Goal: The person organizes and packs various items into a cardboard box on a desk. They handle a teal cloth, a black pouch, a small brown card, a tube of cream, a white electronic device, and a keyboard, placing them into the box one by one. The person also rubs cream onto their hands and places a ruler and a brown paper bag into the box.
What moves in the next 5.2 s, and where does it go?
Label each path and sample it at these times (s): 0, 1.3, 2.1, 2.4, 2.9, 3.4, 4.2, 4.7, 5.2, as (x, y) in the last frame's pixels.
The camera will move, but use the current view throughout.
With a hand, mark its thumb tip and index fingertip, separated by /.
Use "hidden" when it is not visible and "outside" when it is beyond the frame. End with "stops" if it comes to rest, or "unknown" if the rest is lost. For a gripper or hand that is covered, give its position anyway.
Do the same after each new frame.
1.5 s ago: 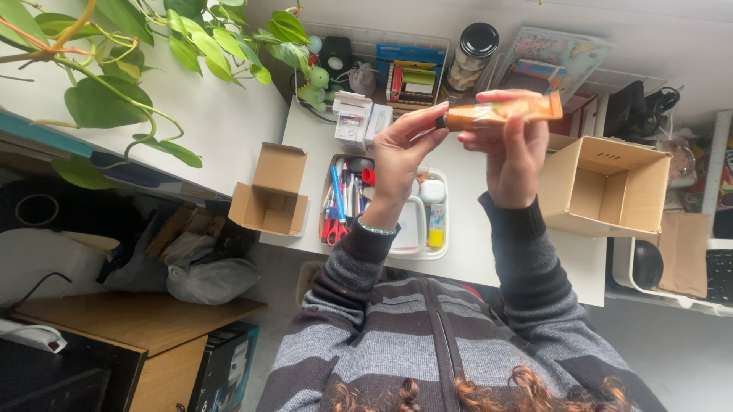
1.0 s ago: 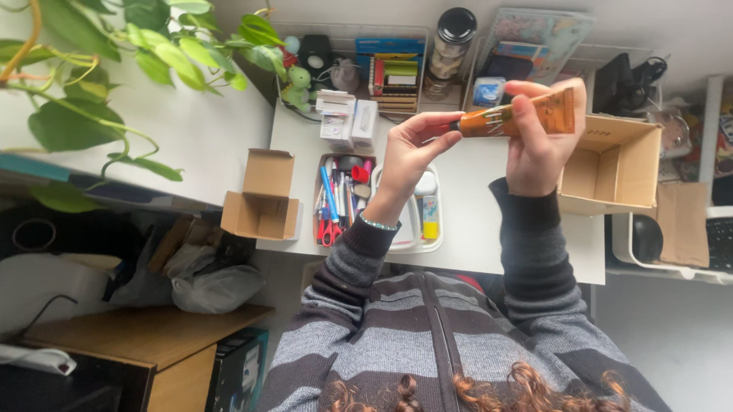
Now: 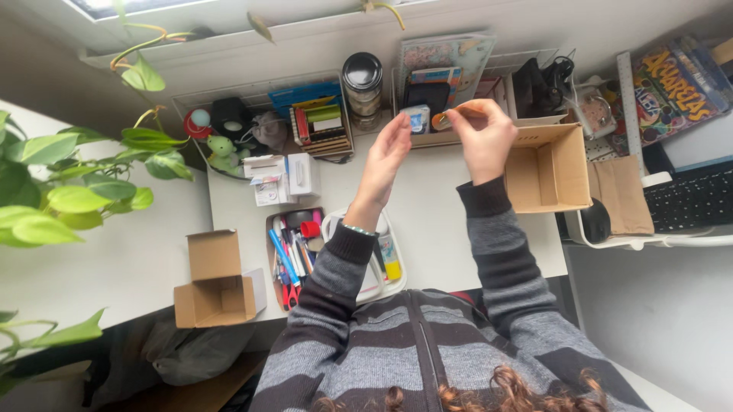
orange cream tube: (451, 117) (435, 127) stops
left hand: (406, 135)/(404, 113) (409, 154)/(408, 106) (391, 181)/(417, 182) (388, 181)/(405, 176) (318, 241)/(293, 222) (343, 249)/(336, 221) (347, 232)/(345, 208) (308, 198)/(299, 202) (372, 226)/(378, 207)
right hand: (451, 110)/(461, 106) (424, 141)/(379, 128) (404, 201)/(393, 195) (402, 203)/(349, 222) (323, 217)/(294, 250) (325, 169)/(336, 214) (347, 214)/(344, 260) (312, 276)/(306, 233) (362, 169)/(368, 200)

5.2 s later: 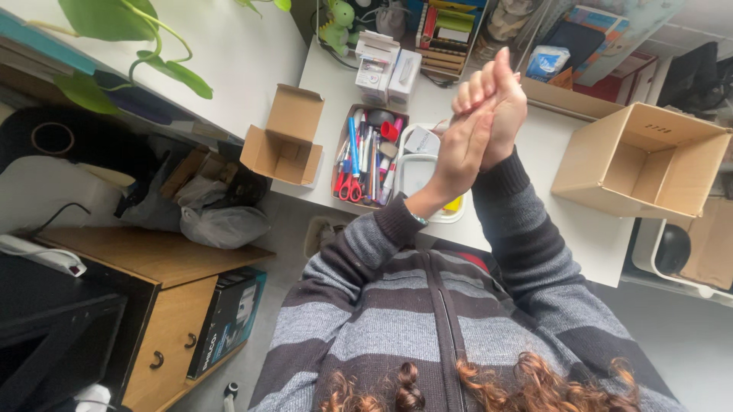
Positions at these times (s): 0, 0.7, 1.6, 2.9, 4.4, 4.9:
left hand: (488, 117)/(498, 105) (469, 125)/(471, 92) (493, 175)/(484, 147) (417, 95)/(421, 87) (456, 103)/(473, 109) (452, 85)/(449, 85)
right hand: (511, 51)/(496, 91) (385, 142)/(397, 139) (452, 118)/(420, 123) (432, 108)/(404, 89) (490, 84)/(449, 133) (459, 88)/(427, 98)

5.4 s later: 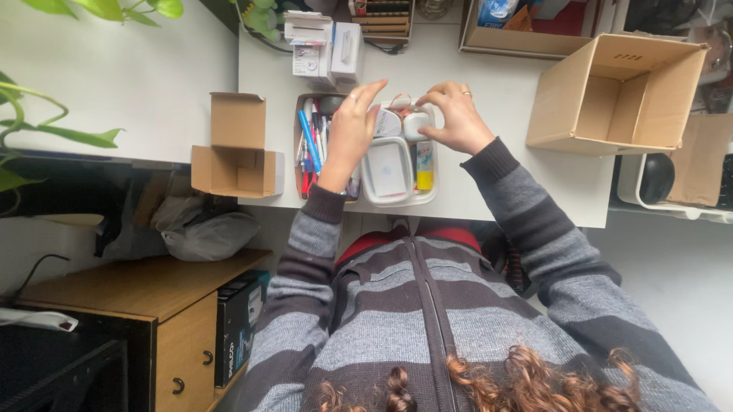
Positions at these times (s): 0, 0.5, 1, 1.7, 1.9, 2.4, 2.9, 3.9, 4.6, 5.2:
white earbuds case: (417, 125) (417, 127) (421, 88) (413, 70) (410, 54) (396, 4) outside outside stops
white earbuds box: (346, 51) (346, 51) (346, 51) (346, 51) (346, 51) (346, 51) (346, 51) (348, 61) (412, 51) (412, 65)
left hand: (377, 107)/(380, 85) (391, 132)/(390, 118) (411, 97)/(411, 82) (408, 86)/(399, 73) (401, 69)/(395, 61) (386, 19)/outside (381, 22)/outside (342, 92)/(290, 55) (374, 56)/(379, 40) (393, 102)/(401, 66)
right hand: (421, 130)/(419, 103) (416, 143)/(422, 116) (432, 85)/(432, 75) (441, 70)/(438, 65) (431, 58)/(429, 49) (410, 9)/outside (396, 16)/outside (381, 64)/(349, 34) (437, 35)/(439, 22) (447, 57)/(445, 47)

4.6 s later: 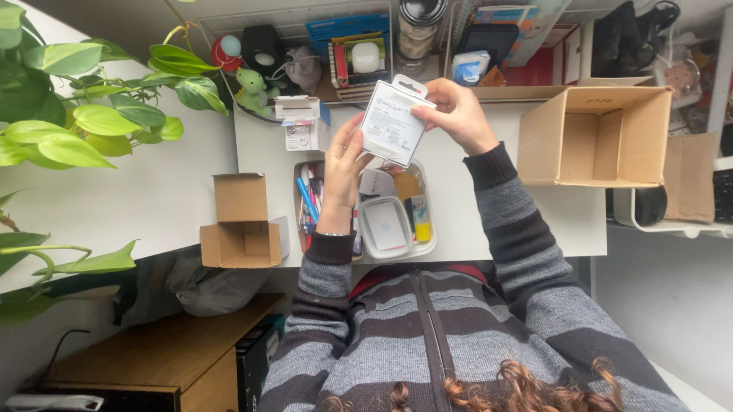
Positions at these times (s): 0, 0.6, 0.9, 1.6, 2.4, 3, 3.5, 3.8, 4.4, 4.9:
white earbuds box: (394, 122) (396, 136) (419, 135) (592, 37) (538, 76) (553, 75) stops
white and blue BOYA microphone box: (300, 109) (300, 109) (300, 109) (300, 109) (300, 109) (300, 109) (300, 109) (300, 109) (303, 111) (332, 99)
left hand: (359, 133)/(363, 115) (382, 171)/(386, 142) (399, 159)/(371, 121) (485, 88)/(490, 73) (478, 89)/(482, 81) (332, 150)/(329, 138) (312, 164)/(288, 145) (315, 160)/(291, 144) (315, 164)/(296, 139) (311, 135)/(303, 113)
right hand: (415, 111)/(416, 95) (427, 128)/(424, 114) (441, 151)/(455, 102) (619, 50)/(623, 13) (558, 75)/(549, 60) (388, 108)/(381, 84) (325, 157)/(324, 116) (319, 137)/(324, 113) (317, 99)/(318, 93) (361, 55)/(354, 55)

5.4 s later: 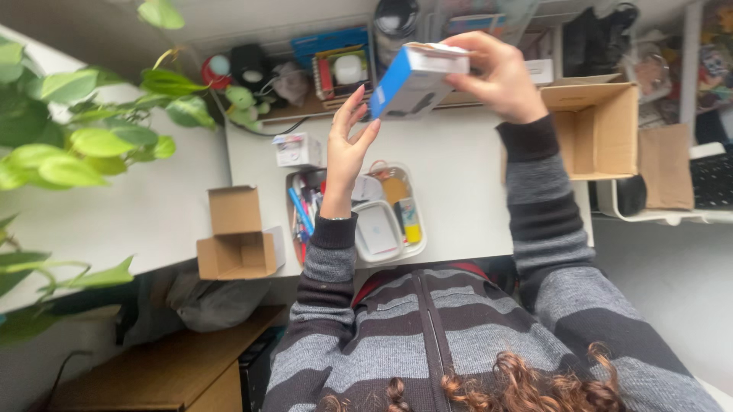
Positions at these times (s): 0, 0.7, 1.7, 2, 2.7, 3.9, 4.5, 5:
white earbuds box: (538, 72) (538, 72) (511, 85) (527, 75) stops
white and blue BOYA microphone box: (415, 81) (531, 41) (515, 53) (523, 45) (530, 44) stops
small white printed box: (297, 150) (297, 150) (297, 150) (297, 150) (297, 150) (272, 150) (284, 72) (283, 62)
grey drawstring pouch: (290, 84) (290, 84) (290, 84) (290, 84) (290, 84) (282, 96) (305, 34) (300, 80)
left hand: (377, 124)/(360, 92) (483, 83)/(484, 68) (497, 91)/(482, 67) (505, 92)/(499, 67) (335, 133)/(327, 119) (279, 166)/(245, 145) (302, 85)/(263, 62) (285, 95)/(267, 59)
right hand: (446, 79)/(447, 48) (559, 37)/(562, 13) (552, 47)/(547, 15) (564, 22)/(564, 1) (367, 96)/(361, 91) (286, 99)/(282, 84) (324, 27)/(336, 24) (317, 64)/(328, 62)

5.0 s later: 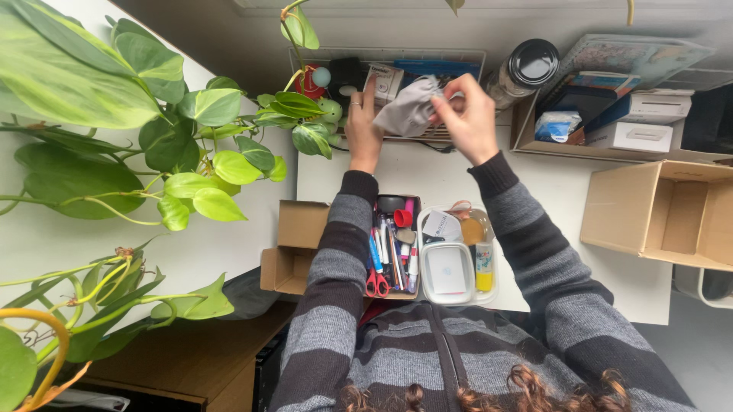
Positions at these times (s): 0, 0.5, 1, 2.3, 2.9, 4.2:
orange cream tube: (576, 137) (576, 137) (576, 137) (599, 121) (608, 144) (542, 154)
grey drawstring pouch: (409, 109) (385, 117) (457, 125) (617, 123) (581, 130) hidden
left hand: (377, 115)/(372, 78) (389, 138)/(370, 111) (451, 138)/(438, 119) (596, 111)/(608, 100) (608, 126)/(612, 123) (547, 163)/(531, 152)
right hand: (436, 99)/(449, 98) (398, 122)/(405, 111) (473, 121)/(491, 99) (636, 122)/(644, 97) (597, 132)/(594, 116) (561, 136)/(560, 131)

